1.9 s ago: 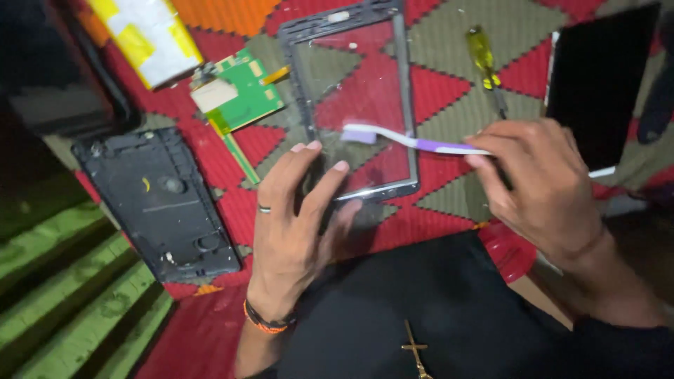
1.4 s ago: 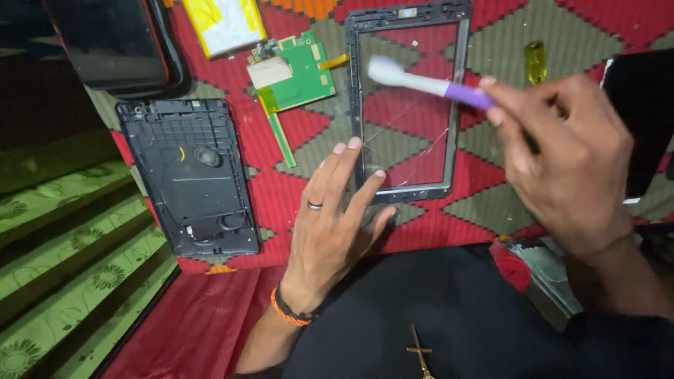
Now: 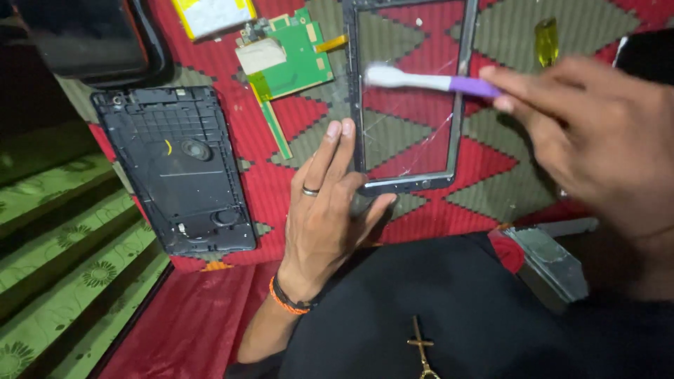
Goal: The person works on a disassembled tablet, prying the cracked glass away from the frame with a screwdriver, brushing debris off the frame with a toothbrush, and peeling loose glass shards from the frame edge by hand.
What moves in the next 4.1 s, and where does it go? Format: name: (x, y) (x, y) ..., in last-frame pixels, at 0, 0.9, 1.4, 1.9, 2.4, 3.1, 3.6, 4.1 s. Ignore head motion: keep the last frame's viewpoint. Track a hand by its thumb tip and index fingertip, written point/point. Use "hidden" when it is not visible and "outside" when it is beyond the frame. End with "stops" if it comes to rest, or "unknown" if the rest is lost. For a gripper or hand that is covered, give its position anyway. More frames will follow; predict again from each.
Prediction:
purple and white toothbrush: (469, 86) (455, 156) (560, 65) outside outside stops
yellow-handled screwdriver: (548, 51) (548, 51) (548, 51) (548, 51) (548, 51) (527, 87) (563, 33) (451, 93)
left hand: (392, 195)/(363, 184) (391, 194)/(365, 180) (392, 193)/(367, 172) (366, 162)/(356, 125) (367, 130)/(358, 108) (365, 147)/(347, 119) (360, 149)/(342, 125) (359, 150)/(341, 124)
right hand: (514, 118)/(491, 106) (515, 146)/(490, 133) (572, 110)/(582, 71) (623, 21)/outside (543, 52)/(555, 34) (505, 95)/(551, 49) (528, 46)/(538, 6) (391, 110)/(417, 83)

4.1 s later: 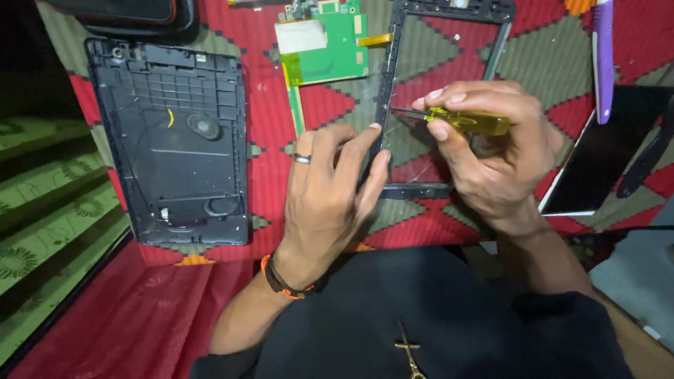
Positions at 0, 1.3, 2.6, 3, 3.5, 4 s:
yellow-handled screwdriver: (453, 119) (444, 113) (424, 119) (429, 104) (431, 97) (423, 109)
left hand: (382, 154)/(375, 125) (377, 151)/(367, 124) (373, 150)/(363, 123) stops
right hand: (425, 122)/(463, 100) (428, 114)/(463, 97) (409, 116)/(431, 100) (426, 111)/(467, 70) (431, 103)/(481, 57) (413, 109)/(450, 93)

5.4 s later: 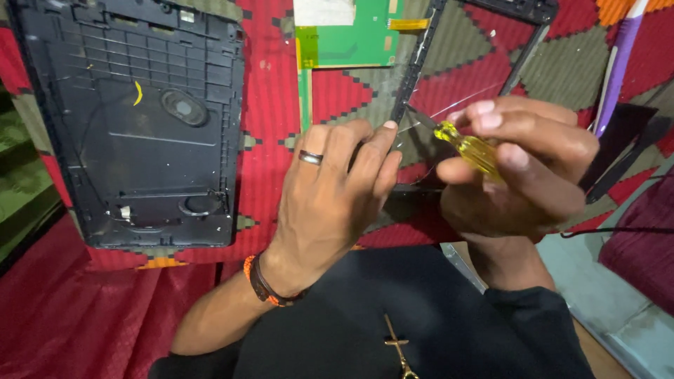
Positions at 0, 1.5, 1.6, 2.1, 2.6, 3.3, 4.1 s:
yellow-handled screwdriver: (457, 139) (465, 144) (464, 139) (469, 130) (475, 133) (475, 130) (482, 138)
left hand: (394, 154)/(391, 121) (396, 156)/(395, 125) (397, 156)/(395, 125) (397, 157)/(397, 125) (398, 157)/(398, 127) (403, 156)/(408, 125) (405, 157)/(409, 126)
right hand: (438, 163)/(507, 151) (459, 171)/(493, 159) (459, 157)/(503, 166) (487, 137)/(515, 148) (483, 156)/(524, 134) (487, 149)/(508, 138) (482, 163)/(514, 145)

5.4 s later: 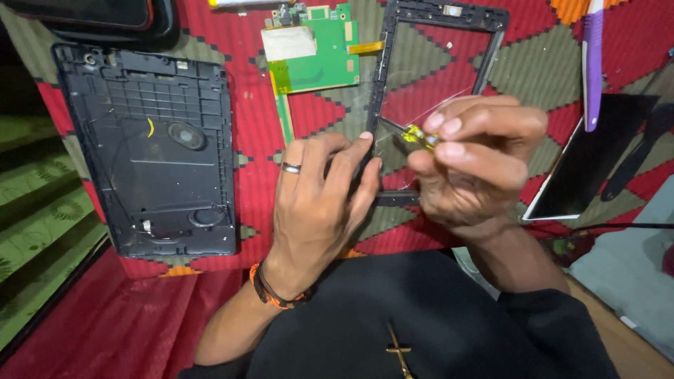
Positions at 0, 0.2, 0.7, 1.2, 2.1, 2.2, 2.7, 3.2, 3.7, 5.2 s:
yellow-handled screwdriver: (418, 137) (422, 133) (419, 130) (435, 127) (464, 141) (463, 145) (472, 148) (455, 143) (455, 144) (550, 112)
left hand: (374, 163)/(367, 134) (373, 163)/(367, 135) (372, 162)/(366, 133) (373, 160)/(367, 130) (388, 119)/(387, 111) (388, 119)/(385, 111) (383, 120)/(378, 112) (397, 7)/outside outside (448, 186)/(463, 161)
right hand: (416, 155)/(452, 146) (436, 139)/(454, 140) (423, 141)/(458, 128) (444, 132)/(483, 112) (479, 150)/(526, 142) (473, 153)/(521, 146) (476, 158)/(520, 152) (465, 165)/(506, 174) (450, 166)/(494, 183) (534, 110)/(569, 73)

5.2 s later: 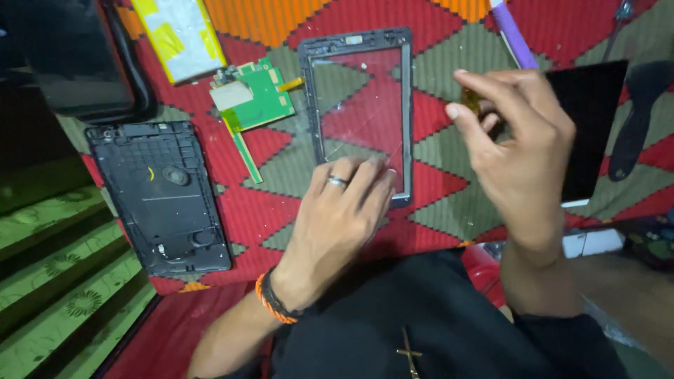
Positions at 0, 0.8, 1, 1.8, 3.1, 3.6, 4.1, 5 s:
yellow-handled screwdriver: (474, 105) (465, 135) (465, 135) (465, 135) (496, 117) (497, 83) (487, 90) (489, 90)
left hand: (386, 191)/(389, 167) (369, 211)/(368, 194) (374, 214)/(370, 197) (377, 224)/(376, 201) (373, 213)/(378, 183) (417, 170)/(407, 106) (413, 155)/(411, 94) (429, 141)/(415, 119)
right hand: (454, 108)/(462, 71) (407, 196)/(403, 184) (398, 213)/(397, 194) (395, 217)/(398, 204) (501, 112)/(539, 82) (511, 84)/(542, 61) (499, 87)/(531, 66) (505, 86)/(535, 65)

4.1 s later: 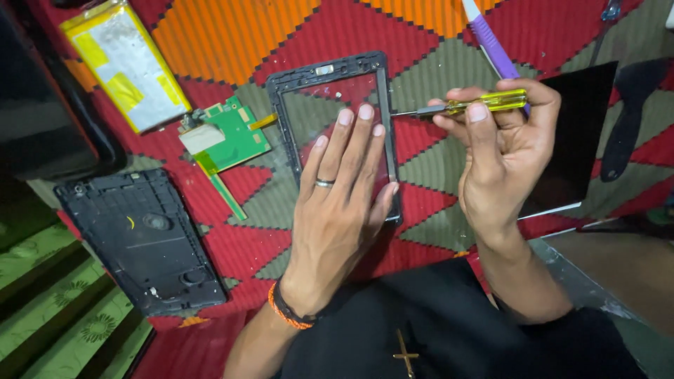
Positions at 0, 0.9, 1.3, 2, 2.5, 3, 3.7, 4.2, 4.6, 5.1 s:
yellow-handled screwdriver: (463, 106) (466, 105) (466, 105) (468, 105) (468, 110) (454, 110) (458, 119) (452, 128) (438, 136) (433, 137)
cracked glass panel: (337, 142) (337, 142) (344, 142) (351, 141) (354, 154) (347, 154) (353, 153) stops
left hand: (390, 183)/(380, 125) (403, 172)/(386, 151) (404, 175)/(387, 152) (390, 183)/(383, 157) (309, 157)/(303, 132) (287, 197)/(285, 179) (304, 212)/(301, 207) (308, 221)/(288, 190) (306, 218)/(292, 196) (305, 216)/(296, 200)
right hand: (475, 107)/(507, 84) (481, 105)/(511, 81) (483, 105)/(513, 76) (481, 107)/(510, 76) (482, 111)/(509, 76) (469, 110)/(494, 79) (472, 118)/(499, 90) (457, 127)/(488, 98) (444, 130)/(465, 98) (436, 130)/(457, 94)

